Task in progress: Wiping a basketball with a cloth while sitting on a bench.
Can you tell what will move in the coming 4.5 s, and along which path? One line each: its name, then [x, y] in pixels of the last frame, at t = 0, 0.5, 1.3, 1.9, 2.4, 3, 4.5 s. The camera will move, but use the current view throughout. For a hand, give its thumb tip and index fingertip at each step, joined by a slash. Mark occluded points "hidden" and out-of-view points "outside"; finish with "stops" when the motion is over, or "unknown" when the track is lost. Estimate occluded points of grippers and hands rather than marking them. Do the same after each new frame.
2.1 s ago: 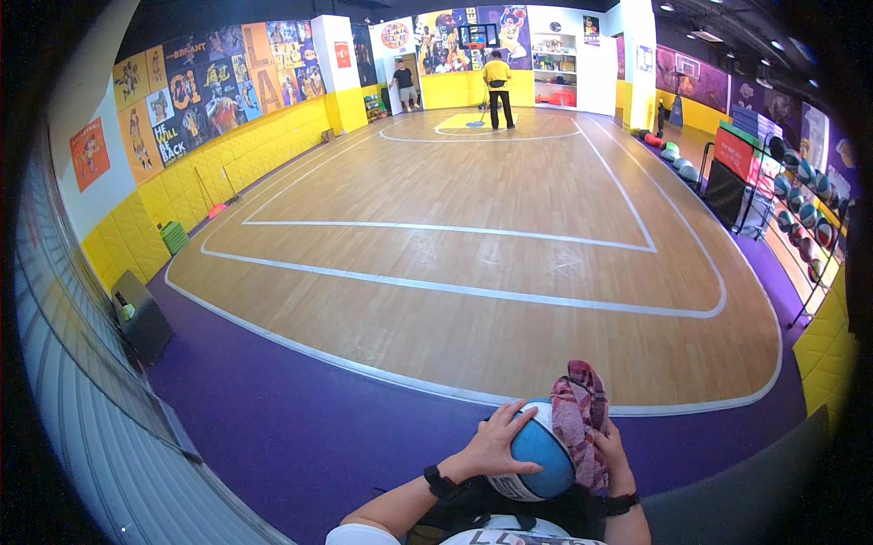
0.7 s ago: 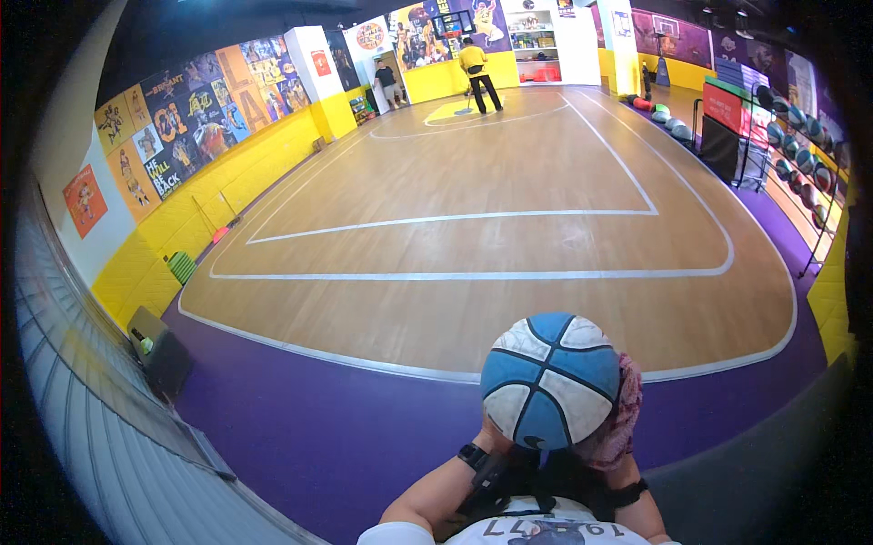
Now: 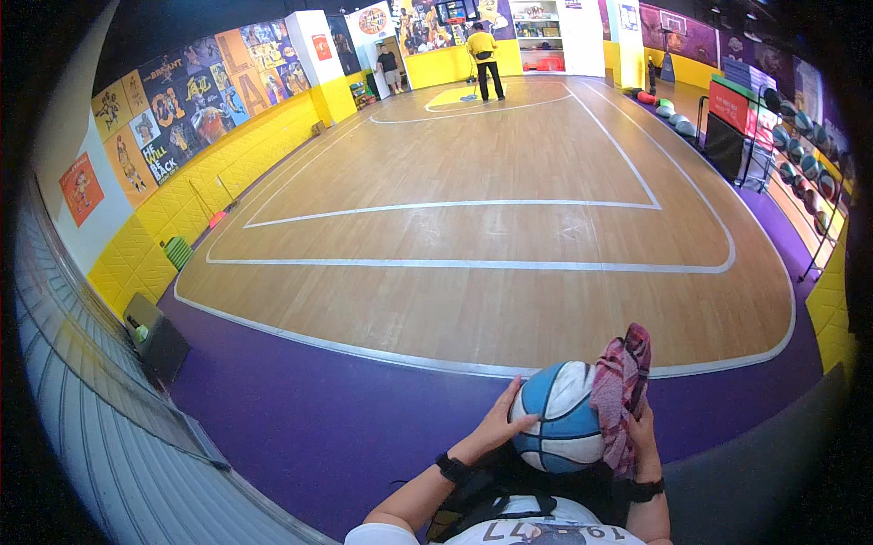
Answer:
blue and white basketball: [561, 417] [556, 416] [547, 441] [553, 455] [555, 436] [558, 446] [563, 445]
pink plaid cloth: [621, 392] [612, 395] [595, 400] [554, 419] [524, 405] [543, 407] [513, 422]
left hand: [537, 418]/[526, 381] [535, 412]/[523, 373] [532, 446]/[537, 391] [574, 464]/[598, 404] [521, 409]/[524, 384] [532, 413]/[541, 392] [509, 417]/[509, 419]

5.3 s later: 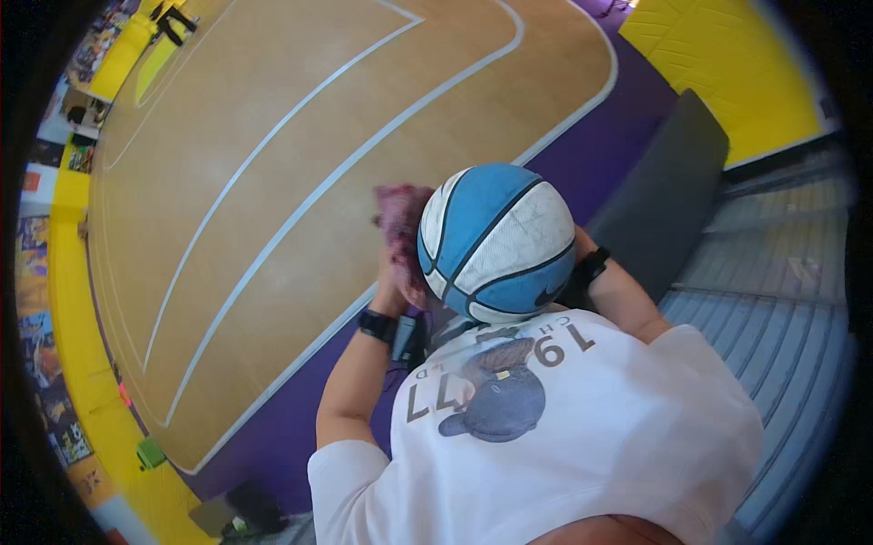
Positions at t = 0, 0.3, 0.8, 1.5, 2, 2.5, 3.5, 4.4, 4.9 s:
blue and white basketball: [496, 243] hidden hidden hidden [671, 14] outside outside stops
pink plaid cloth: [402, 238] [511, 147] [539, 104] outside outside hidden hidden outside outside
left hand: [402, 231]/[420, 225] [495, 136]/[487, 121] [521, 90]/[521, 83] outside outside unknown

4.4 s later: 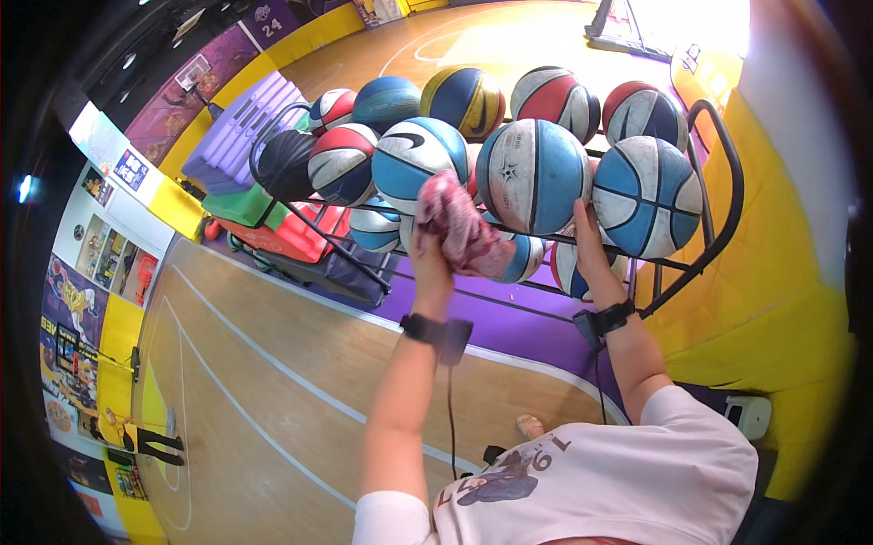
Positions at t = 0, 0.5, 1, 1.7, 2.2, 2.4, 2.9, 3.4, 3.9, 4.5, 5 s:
pink plaid cloth: [461, 226] [500, 256] [410, 460] outside hidden hidden hidden hidden outside outside outside
worn blue and white basketball: [533, 177] [543, 182] [461, 398] outside outside outside outside outside outside outside outside
left hand: [433, 225]/[433, 209] [469, 254]/[469, 236] [405, 461]/[376, 441] unknown
right hand: [586, 198]/[573, 196] [593, 218]/[594, 196] [503, 330]/[504, 308] outside outside outside outside outside outside outside outside

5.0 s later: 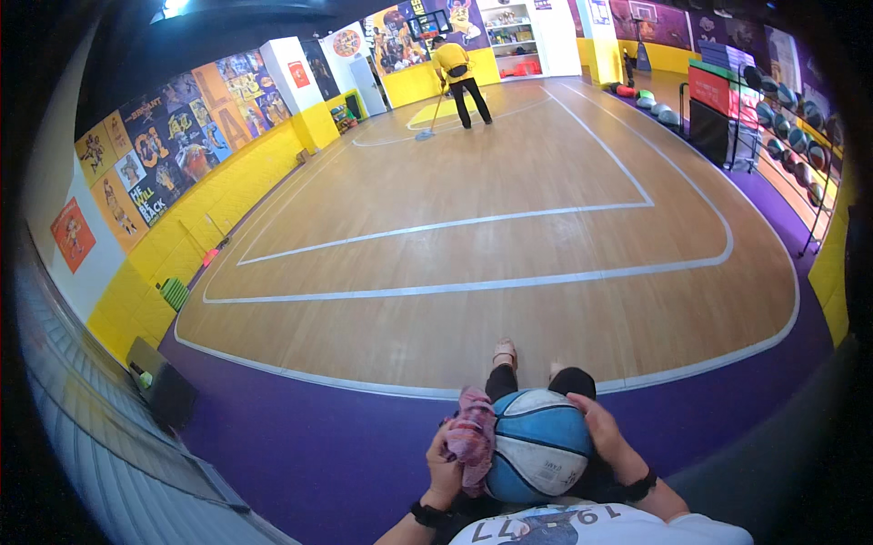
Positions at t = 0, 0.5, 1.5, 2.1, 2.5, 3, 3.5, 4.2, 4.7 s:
pink plaid cloth: [471, 439] [496, 425] [426, 383] [515, 427] [524, 426] [537, 430] [568, 428] [531, 422] [498, 429]
worn blue and white basketball: [536, 446] [530, 449] [511, 458] [497, 449] [499, 462] [500, 463] [505, 462] [504, 454] [497, 459]
left hand: [474, 445]/[461, 424] [488, 429]/[488, 409] [436, 391]/[437, 374] [484, 448]/[479, 400] [480, 460]/[473, 421] [483, 466]/[475, 425] [474, 460]/[464, 421] [490, 460]/[475, 416] [499, 474]/[482, 427]
right hand: [576, 417]/[569, 400] [562, 430]/[556, 402] [552, 436]/[550, 412] [521, 464]/[541, 397] [530, 447]/[540, 410] [553, 437]/[558, 408] [572, 427]/[572, 412] [523, 453]/[542, 408] [510, 447]/[516, 416]

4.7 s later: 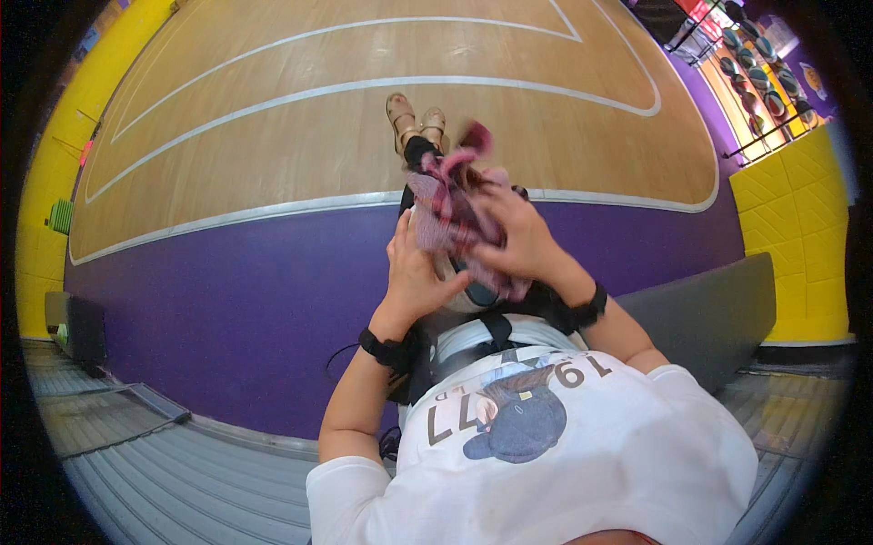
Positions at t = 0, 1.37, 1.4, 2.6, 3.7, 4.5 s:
pink plaid cloth: [464, 211] [485, 202] [475, 205] [468, 208] [494, 199] [467, 216]
worn blue and white basketball: [467, 251] [454, 238] [450, 238] [452, 243] [451, 243] [459, 241]
left hand: [470, 271]/[442, 210] [462, 282]/[457, 211] [462, 282]/[457, 212] [434, 218]/[414, 195] [417, 244]/[400, 213] [462, 256]/[432, 194]
right hand: [482, 233]/[484, 193] [483, 213]/[487, 186] [481, 217]/[485, 187] [477, 223]/[479, 181] [495, 195]/[488, 185] [480, 224]/[485, 188]

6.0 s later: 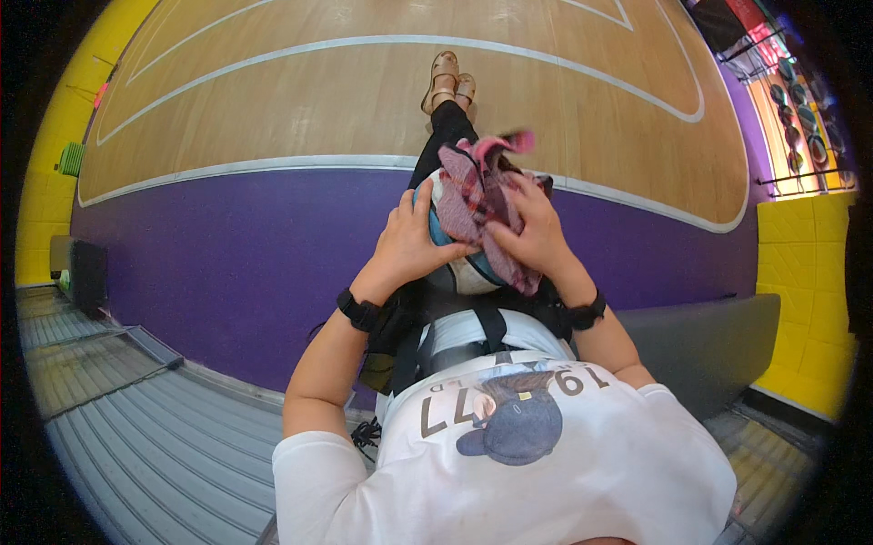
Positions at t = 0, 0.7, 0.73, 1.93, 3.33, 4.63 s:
pink plaid cloth: [484, 207] [511, 185] [511, 187] [513, 189] [530, 199] [498, 200]
worn blue and white basketball: [473, 232] [466, 219] stops
left hand: [467, 251]/[425, 181] [436, 217]/[414, 180] [440, 222]/[414, 178] [444, 215]/[414, 160] [426, 194]/[410, 186] [451, 198]/[419, 165]
right hand: [499, 218]/[502, 180] [509, 191]/[513, 166] [511, 196]/[515, 170] [515, 183]/[510, 168] [525, 177]/[515, 178] [499, 209]/[504, 179]

